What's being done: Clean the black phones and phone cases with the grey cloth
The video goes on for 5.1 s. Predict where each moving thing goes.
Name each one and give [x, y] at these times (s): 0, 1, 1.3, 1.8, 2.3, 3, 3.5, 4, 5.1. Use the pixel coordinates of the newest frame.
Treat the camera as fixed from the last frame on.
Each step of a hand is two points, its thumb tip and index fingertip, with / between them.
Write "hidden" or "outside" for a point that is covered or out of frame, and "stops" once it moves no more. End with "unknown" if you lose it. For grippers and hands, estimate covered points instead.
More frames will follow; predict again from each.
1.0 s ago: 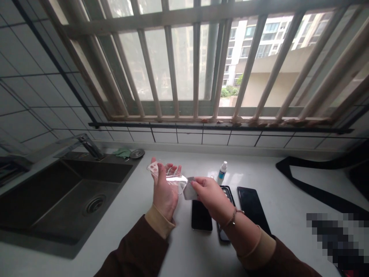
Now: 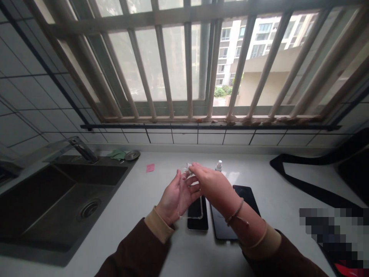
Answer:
clear phone case: [190, 195] [182, 189] [188, 195] [182, 190] [178, 186] [185, 194] [176, 184] [172, 186] [174, 190]
grey cloth: [190, 170] [202, 200] [202, 159] [178, 186] [182, 206] [180, 178] hidden hidden [199, 208]
left hand: [182, 169]/[197, 169] [172, 167]/[184, 164] [180, 169]/[193, 167] [173, 170]/[185, 166] [166, 168]/[176, 163] [182, 172]/[191, 168] [166, 167]/[175, 164] [163, 165]/[172, 161] [185, 186]/[180, 187]
right hand: [200, 176]/[189, 168] [203, 195]/[203, 206] [207, 165]/[200, 160] [186, 193]/[174, 190] [190, 205]/[184, 214] [188, 187]/[173, 182] unknown

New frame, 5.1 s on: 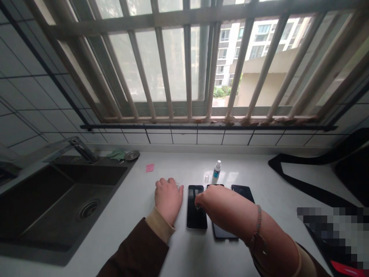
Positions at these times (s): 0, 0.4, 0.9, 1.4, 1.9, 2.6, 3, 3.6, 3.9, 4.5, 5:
clear phone case: [173, 189] [171, 190] [169, 191] [168, 199] stops
grey cloth: [198, 207] [197, 210] [196, 240] [198, 240] [198, 238] [199, 238] [204, 227] [198, 203] [187, 215] [195, 208] [226, 188]
lilac phone with black screen: [196, 208] [196, 208] [196, 208] [196, 208] [196, 208] [201, 212] [197, 216] [201, 226] [189, 205] [199, 198] [202, 202]
left hand: [184, 186]/[179, 187] [180, 187]/[173, 186] [183, 183]/[172, 183] [193, 188]/[191, 187] [194, 181]/[189, 184] [192, 180]/[204, 192] [184, 173]/[205, 191] [189, 178]/[208, 193] [177, 173]/[196, 186] [187, 179]/[205, 186] [190, 180]/[206, 184]
right hand: [211, 208]/[202, 213] [211, 214]/[205, 220] [201, 243]/[196, 246] [205, 243]/[207, 248] [205, 241]/[207, 246] [205, 241]/[205, 246] [208, 211]/[201, 215] [204, 216]/[188, 206] [190, 238]/[178, 228] [201, 224]/[187, 215] [233, 188]/[225, 178]

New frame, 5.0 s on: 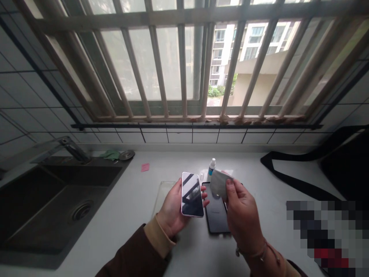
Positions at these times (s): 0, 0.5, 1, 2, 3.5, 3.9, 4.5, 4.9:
grey cloth: [219, 185] [193, 196] [182, 219] [187, 219] [197, 193] [185, 214] [202, 185] [188, 207]
lilac phone with black screen: [192, 194] [194, 201] [185, 189] [185, 193] [196, 216] [190, 197] [196, 217] [191, 197]
left hand: [184, 178]/[200, 181] [191, 182]/[205, 185] [179, 175]/[194, 177] [181, 177]/[195, 180] [195, 185]/[208, 188] [187, 180]/[200, 189] [196, 185]/[213, 195] [187, 179]/[202, 188]
right hand: [225, 184]/[218, 175] [202, 206]/[187, 196] [195, 225]/[179, 214] [197, 226]/[181, 225] [204, 202]/[192, 191] [193, 230]/[178, 228] [211, 194]/[201, 184] [195, 220]/[182, 221]

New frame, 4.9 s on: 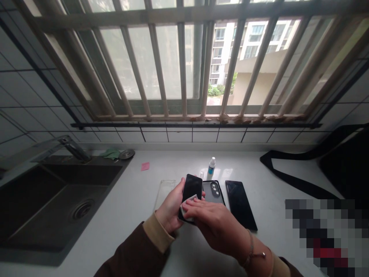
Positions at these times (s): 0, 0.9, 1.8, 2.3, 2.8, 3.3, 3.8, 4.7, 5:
grey cloth: [189, 205] [210, 184] [224, 181] [201, 189] [197, 202] [198, 204] [191, 215] [207, 183] [201, 188]
lilac phone with black screen: [191, 195] [193, 210] [194, 204] [190, 195] [179, 190] [180, 191] [169, 183] [197, 216] [196, 221]
left hand: [187, 178]/[202, 186] [194, 180]/[213, 199] [192, 180]/[211, 195] [180, 178]/[196, 181] [166, 175]/[180, 173] [182, 199]/[185, 180] [177, 186]/[173, 172] [202, 188]/[212, 213] [198, 184]/[214, 215]
right hand: [196, 218]/[183, 219] [215, 187]/[206, 183] [228, 177]/[222, 173] [205, 196]/[196, 187] [201, 195]/[193, 191] [201, 196]/[192, 189] [192, 204]/[182, 206] [214, 188]/[207, 181] [209, 194]/[198, 186]

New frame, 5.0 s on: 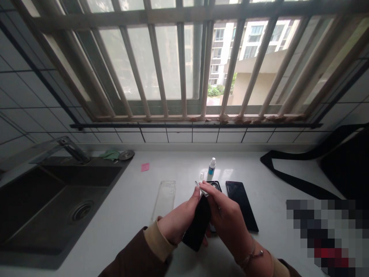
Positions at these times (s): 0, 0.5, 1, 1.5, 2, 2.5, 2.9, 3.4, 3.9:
grey cloth: [201, 189] [203, 186] [196, 191] [192, 194] [186, 205] [188, 203] [194, 207] [195, 206] [210, 196]
lilac phone with black screen: [197, 222] [197, 219] [198, 218] [193, 197] [182, 189] [178, 186] [177, 184] [181, 187] [192, 178]
left hand: [199, 185]/[215, 216] [196, 184]/[213, 214] [192, 181]/[216, 192] [191, 180]/[200, 192] [171, 172]/[185, 180] [165, 173]/[182, 175] [166, 168]/[179, 172] [182, 175]/[185, 177] [196, 183]/[188, 166]
right hand: [210, 195]/[199, 186] [210, 193]/[201, 184] [205, 205]/[191, 198] [199, 213]/[185, 215] [199, 219]/[187, 224] [200, 214]/[189, 217] [204, 212]/[193, 211] [202, 211]/[190, 203] [215, 188]/[208, 185]

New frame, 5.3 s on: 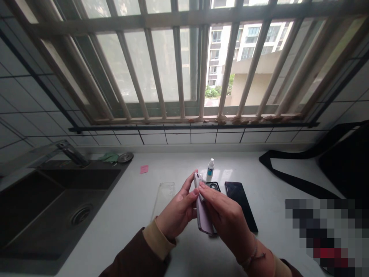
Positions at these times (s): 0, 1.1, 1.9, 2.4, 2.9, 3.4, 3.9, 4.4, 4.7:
grey cloth: [201, 187] [208, 183] [193, 195] [194, 195] [196, 191] [204, 179] [198, 194] [198, 200] [196, 204]
lilac phone with black screen: [203, 208] [208, 213] [190, 187] [189, 187] [189, 187] [202, 203] [183, 180] [179, 179] [165, 181]
left hand: [200, 190]/[197, 173] [207, 201]/[204, 179] [187, 178]/[187, 169] [189, 180]/[188, 170] [183, 177]/[184, 167] [195, 187]/[195, 173] [179, 173]/[174, 167] [178, 172]/[167, 163] [171, 173]/[161, 160]
right hand: [208, 201]/[198, 188] [213, 192]/[206, 178] [206, 207]/[192, 198] [202, 216]/[192, 197] [203, 212]/[194, 192] [211, 200]/[199, 182] [204, 201]/[196, 189] [203, 207]/[196, 197] [204, 207]/[198, 199]

